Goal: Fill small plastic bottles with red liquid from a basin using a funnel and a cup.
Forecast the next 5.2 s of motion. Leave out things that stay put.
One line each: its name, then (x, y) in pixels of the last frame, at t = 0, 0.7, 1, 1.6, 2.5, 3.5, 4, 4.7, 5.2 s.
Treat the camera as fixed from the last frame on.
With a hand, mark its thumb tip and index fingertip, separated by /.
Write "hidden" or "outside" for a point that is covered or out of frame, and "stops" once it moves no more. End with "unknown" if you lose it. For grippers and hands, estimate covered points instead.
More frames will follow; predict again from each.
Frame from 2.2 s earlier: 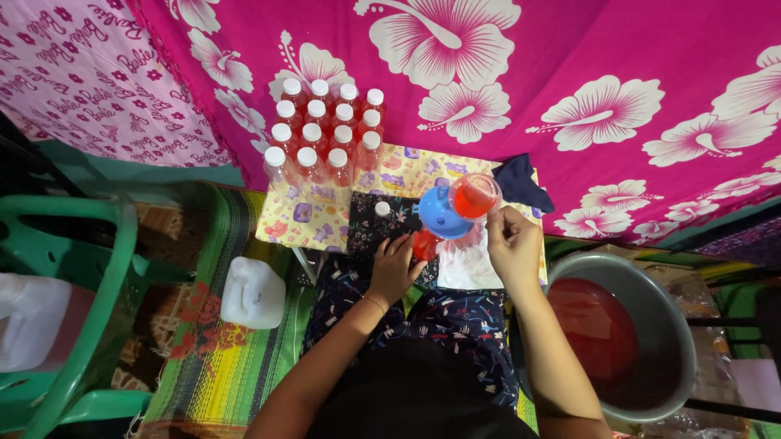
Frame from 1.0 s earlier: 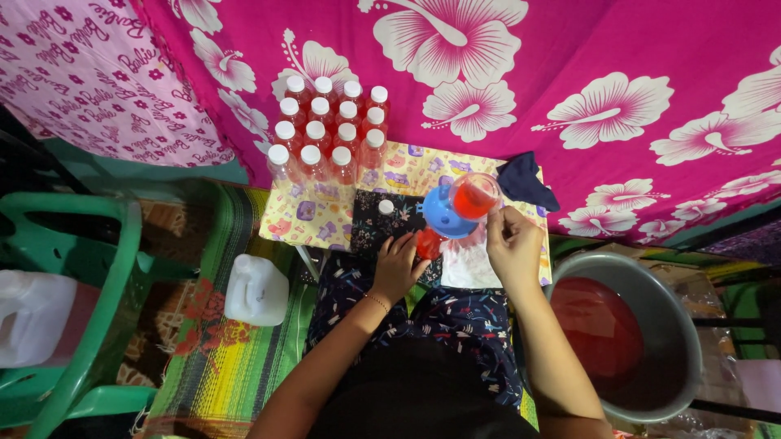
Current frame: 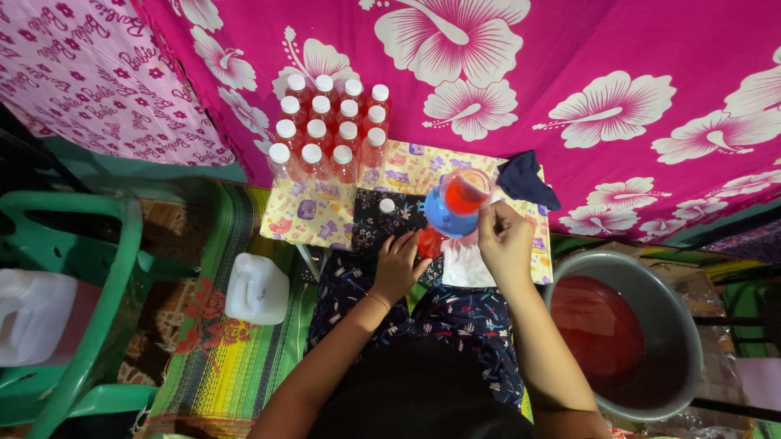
clear plastic measuring cup: (467, 191) (463, 173) (467, 166) (468, 166) (476, 167) (493, 183) (486, 183) (471, 176) (467, 167)
right hand: (487, 204)/(484, 229) (484, 187)/(481, 213) (487, 180)/(484, 207) (487, 181)/(484, 206) (495, 180)/(490, 205) (512, 200)/(504, 223) (505, 199)/(497, 222) (492, 192)/(486, 219) (489, 183)/(483, 211)

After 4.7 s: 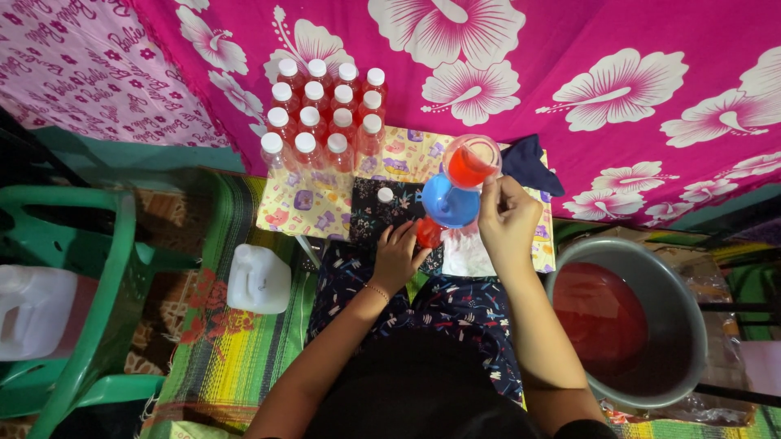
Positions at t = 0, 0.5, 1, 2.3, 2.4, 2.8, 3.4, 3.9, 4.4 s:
clear plastic measuring cup: (471, 161) (467, 152) (467, 145) (485, 138) (487, 138) (493, 140) (504, 144) (506, 149) (496, 157)
right hand: (493, 178)/(487, 205) (489, 168)/(483, 197) (488, 160)/(483, 190) (507, 154)/(498, 182) (508, 155)/(498, 181) (514, 156)/(505, 181) (525, 162)/(515, 190) (528, 166)/(517, 196) (516, 171)/(506, 197)

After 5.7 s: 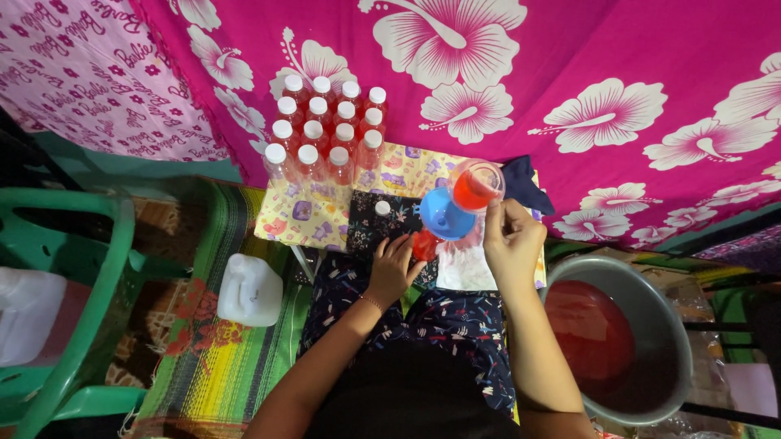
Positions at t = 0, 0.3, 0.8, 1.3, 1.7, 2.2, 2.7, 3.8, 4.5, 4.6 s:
clear plastic measuring cup: (478, 185) (477, 184) (477, 186) (474, 184) (471, 183) (464, 177) stops
right hand: (498, 201)/(492, 230) (496, 200)/(492, 230) (495, 200)/(489, 228) (492, 202)/(487, 227) (489, 202)/(484, 226) (483, 193)/(480, 221) (480, 184)/(477, 212) stops

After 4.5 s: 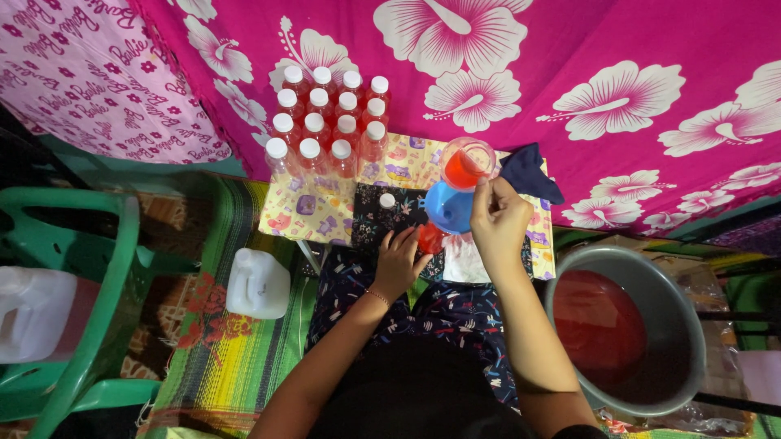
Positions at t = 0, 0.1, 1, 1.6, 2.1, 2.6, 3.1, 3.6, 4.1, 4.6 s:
clear plastic measuring cup: (467, 163) (467, 163) (470, 159) (476, 158) (481, 163) (485, 175) (473, 189) (487, 180) (479, 176) (477, 180)
right hand: (488, 180)/(480, 208) (487, 180)/(480, 206) (488, 176)/(482, 199) (495, 173)/(488, 199) (500, 181)/(493, 206) (507, 190)/(501, 214) (495, 197)/(492, 213) (508, 190)/(503, 211) (500, 186)/(504, 213) (498, 190)/(504, 219)

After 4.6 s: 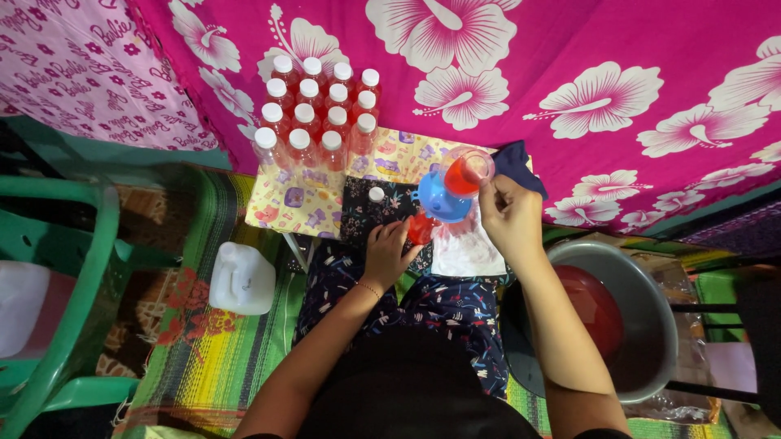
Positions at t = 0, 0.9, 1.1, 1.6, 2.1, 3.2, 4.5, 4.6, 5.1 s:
clear plastic measuring cup: (467, 172) (483, 175) (488, 172) (496, 163) (495, 152) (488, 150) (480, 159) (482, 160) (490, 151)
left hand: (421, 247)/(409, 219) (421, 245)/(409, 220) (421, 246)/(409, 220) (421, 246)/(410, 219) (421, 246)/(409, 219) (420, 245)/(409, 218) (402, 204)/(394, 183) (408, 199)/(400, 176) (412, 195)/(414, 189)
right hand: (487, 182)/(493, 210) (505, 187)/(502, 213) (509, 185)/(507, 212) (519, 177)/(516, 204) (518, 166)/(514, 195) (510, 163)/(506, 190) (501, 172)/(498, 199) (503, 175)/(501, 202) (511, 168)/(508, 193)

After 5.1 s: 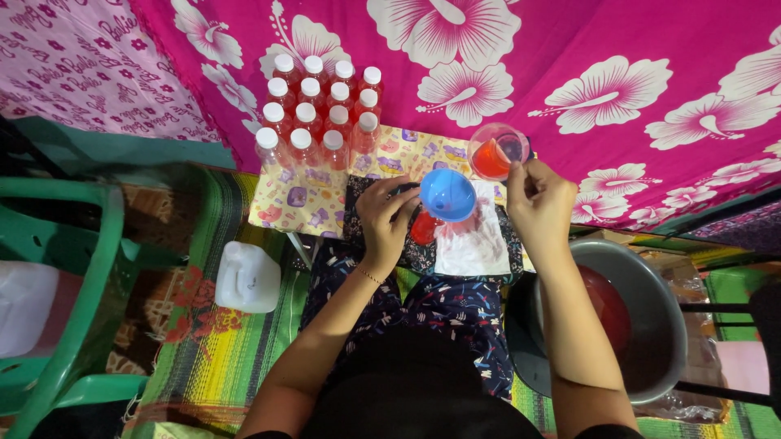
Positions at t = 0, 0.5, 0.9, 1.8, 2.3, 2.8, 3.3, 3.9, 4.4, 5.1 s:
clear plastic measuring cup: (498, 151) (492, 139) (481, 138) (494, 155) (486, 154) stops
left hand: (419, 196)/(420, 190) (416, 193)/(414, 184) (415, 194)/(413, 185) (407, 222)/(404, 210) (424, 242)/(413, 215) (424, 243)/(413, 216) (424, 242)/(413, 216) (427, 242)/(412, 216) (430, 247)/(409, 210) (433, 240)/(410, 198)
right hand: (519, 168)/(517, 193) (514, 153)/(510, 178) (503, 151)/(499, 177) (515, 170)/(512, 198) (507, 169)/(505, 196) stops

